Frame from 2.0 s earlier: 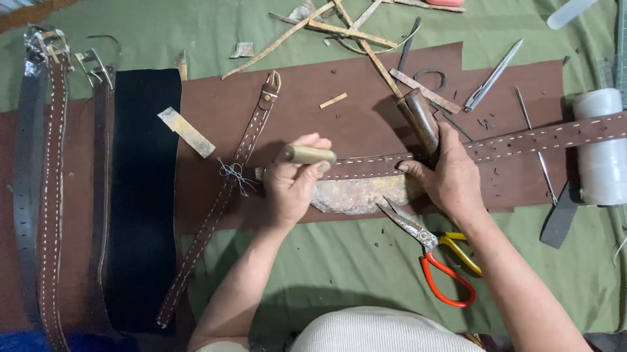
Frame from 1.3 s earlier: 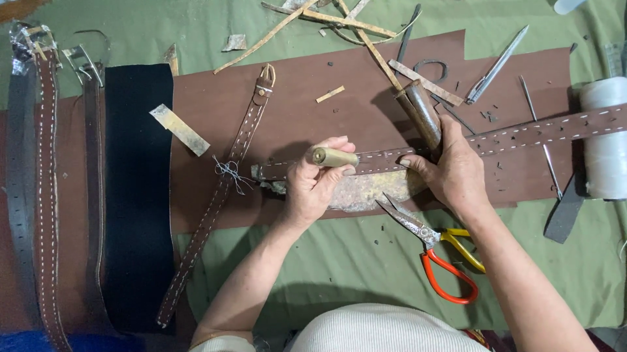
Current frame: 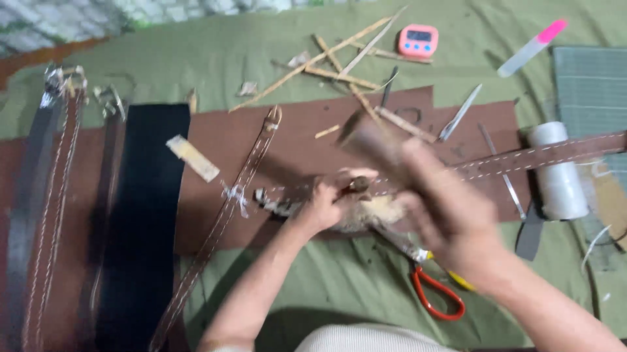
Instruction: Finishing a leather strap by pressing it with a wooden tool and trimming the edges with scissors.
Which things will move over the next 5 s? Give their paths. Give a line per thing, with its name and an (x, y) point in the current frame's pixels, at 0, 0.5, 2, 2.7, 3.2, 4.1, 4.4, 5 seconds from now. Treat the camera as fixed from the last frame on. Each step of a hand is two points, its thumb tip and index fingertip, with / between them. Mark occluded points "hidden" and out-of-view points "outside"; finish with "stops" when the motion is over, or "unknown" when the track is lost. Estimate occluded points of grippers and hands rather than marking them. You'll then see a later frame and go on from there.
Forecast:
awl with light wooden handle: (359, 185) (348, 180) (329, 176) (350, 183) (338, 176) (347, 178) (355, 176) (353, 177)
dark wooden mallet: (400, 168) (394, 163) (393, 165) (393, 166) (392, 165) (391, 168) (417, 151) (401, 156)
left hand: (365, 192)/(373, 175) (366, 187)/(353, 170) (345, 182)/(338, 155) (362, 193)/(363, 171) (358, 182)/(354, 166) (361, 184)/(360, 166) (365, 188)/(370, 169) (355, 185)/(365, 169)
right hand: (406, 202)/(413, 156) (378, 192)/(402, 147) (376, 193)/(401, 156) (378, 193)/(400, 156) (378, 193)/(399, 156) (378, 195)/(399, 157) (414, 177)/(429, 127) (394, 184)/(406, 142)

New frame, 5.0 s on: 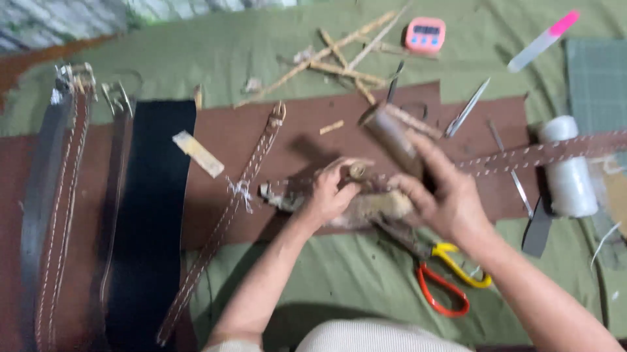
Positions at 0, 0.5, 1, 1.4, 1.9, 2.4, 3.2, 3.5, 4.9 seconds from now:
awl with light wooden handle: (358, 173) (327, 169) (400, 120) (414, 128) (396, 54) (335, 178) (342, 177) (347, 178) (356, 191)
dark wooden mallet: (406, 153) (400, 164) (400, 164) (401, 168) (400, 166) (399, 166) (401, 166) (401, 166) (377, 180)
left hand: (359, 181)/(370, 165) (355, 173)/(342, 169) (322, 146)/(314, 140) (432, 110)/(401, 107) (415, 70)/(404, 74) (348, 184)/(343, 165) (357, 181)/(352, 163) (361, 182)/(357, 166) (354, 191)/(355, 185)
right hand: (399, 181)/(411, 138) (384, 189)/(405, 160) (388, 188)/(409, 169) (388, 189)/(407, 172) (389, 186)/(412, 177) (387, 187)/(407, 168) (387, 186)/(408, 169) (387, 188)/(408, 170) (378, 200)/(383, 156)

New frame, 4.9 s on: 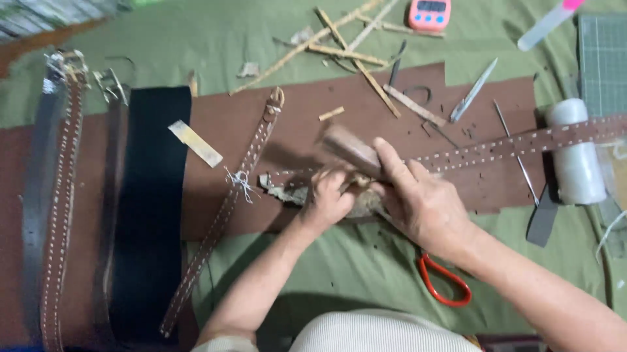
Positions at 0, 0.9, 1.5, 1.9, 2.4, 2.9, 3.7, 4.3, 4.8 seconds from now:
awl with light wooden handle: (357, 180) (272, 148) (336, 162) (338, 162) (360, 171) (376, 168) (361, 164) (303, 151) (339, 154)
dark wooden mallet: (377, 168) (412, 140) (413, 138) (412, 138) (411, 140) (396, 150) (409, 141) stops
left hand: (354, 181)/(356, 174) (289, 142)/(275, 139) (356, 168)/(351, 154) (358, 170)/(349, 150) (376, 178)/(372, 153) (386, 177)/(386, 155) (382, 173)/(368, 152) (317, 154)/(309, 135) (353, 162)/(347, 135)
right hand: (379, 189)/(384, 143) (393, 169)/(421, 135) (392, 168)/(422, 136) (391, 168)/(421, 134) (390, 168)/(418, 134) (405, 183)/(404, 128) (390, 171)/(418, 132) (392, 171)/(418, 141) (391, 170)/(419, 141)

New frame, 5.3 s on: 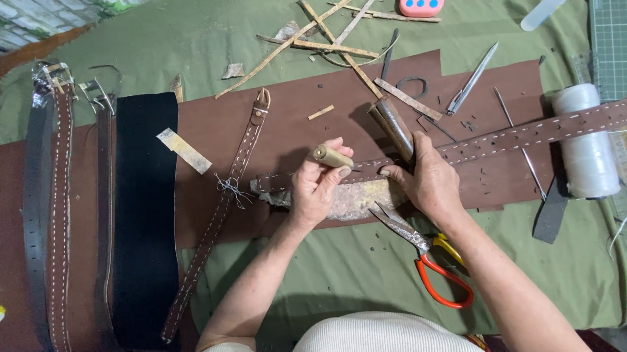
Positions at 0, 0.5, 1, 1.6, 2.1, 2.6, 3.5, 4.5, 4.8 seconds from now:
awl with light wooden handle: (333, 157) (348, 171) (362, 178) (349, 171) (284, 158) (316, 151) (332, 152) (367, 160) (357, 172)
dark wooden mallet: (402, 141) (399, 145) (428, 171) (390, 142) (389, 151) (391, 148) (390, 148) (399, 147) (371, 168)
left hand: (347, 167)/(338, 141) (363, 177)/(357, 157) (363, 182)/(368, 167) (365, 180)/(356, 159) (303, 154)/(288, 146) (328, 163)/(314, 132) (343, 163)/(333, 132) (364, 174)/(363, 168) (370, 177)/(364, 162)
right hand: (384, 168)/(412, 136) (384, 167)/(407, 133) (426, 236)/(480, 167) (376, 173)/(399, 136) (376, 176)/(400, 163) (378, 175)/(403, 160) (378, 175)/(403, 161) (396, 193)/(391, 141) (380, 190)/(373, 149)

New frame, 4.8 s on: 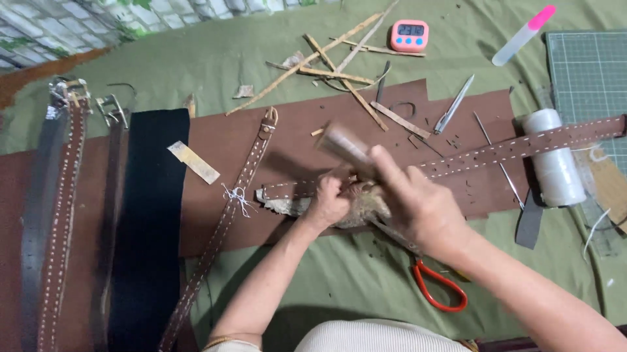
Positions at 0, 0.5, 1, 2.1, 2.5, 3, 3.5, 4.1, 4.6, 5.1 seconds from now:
awl with light wooden handle: (359, 180) (341, 170) (312, 169) (325, 193) (337, 201) (327, 188) (332, 171) (323, 175) (337, 172) (410, 198)
dark wooden mallet: (374, 170) (383, 158) (381, 161) (381, 162) (377, 163) (380, 158) (379, 161) (379, 161) (416, 135) (420, 138)
left hand: (370, 185)/(364, 171) (366, 180)/(347, 165) (329, 168)/(315, 162) (349, 194)/(333, 184) (363, 198)/(352, 188) (347, 185)/(343, 175) (358, 173)/(338, 170) (342, 180)/(325, 168) (356, 180)/(349, 168) (356, 185)/(356, 178)
right hand: (382, 190)/(377, 153) (371, 183)/(391, 146) (373, 185)/(394, 175) (369, 180)/(393, 169) (365, 177)/(393, 171) (364, 179)/(393, 168) (364, 179)/(393, 169) (367, 181)/(394, 169) (408, 149)/(413, 127) (389, 204)/(392, 186)

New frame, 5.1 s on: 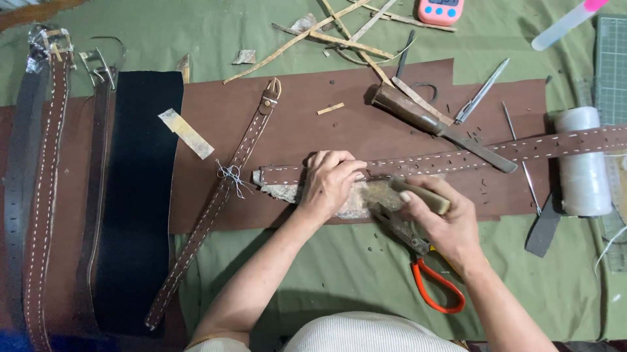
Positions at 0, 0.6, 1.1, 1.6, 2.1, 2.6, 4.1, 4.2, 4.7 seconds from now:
awl with light wooden handle: (419, 196) (416, 228) (401, 222) (398, 221) (369, 212) (356, 160) (348, 153) (338, 151) (323, 154)
dark wooden mallet: (439, 128) (439, 128) (439, 128) (439, 128) (439, 128) (439, 128) (379, 137) (377, 137) (405, 142)
left hand: (361, 174)/(361, 167) (359, 173)/(362, 163) (358, 173)/(361, 163) (359, 173)/(361, 163) (360, 176)/(363, 164) (371, 173)/(364, 157) (370, 167)/(358, 149) (364, 162)/(344, 148) (344, 164)/(334, 135)
right hand: (396, 200)/(401, 180) (404, 237)/(411, 219) (391, 230)/(397, 215) (390, 225)/(401, 210) (365, 221)/(365, 206) (363, 182)/(380, 162) (370, 172)/(390, 132) (368, 172)/(390, 135) (400, 163)/(414, 139)

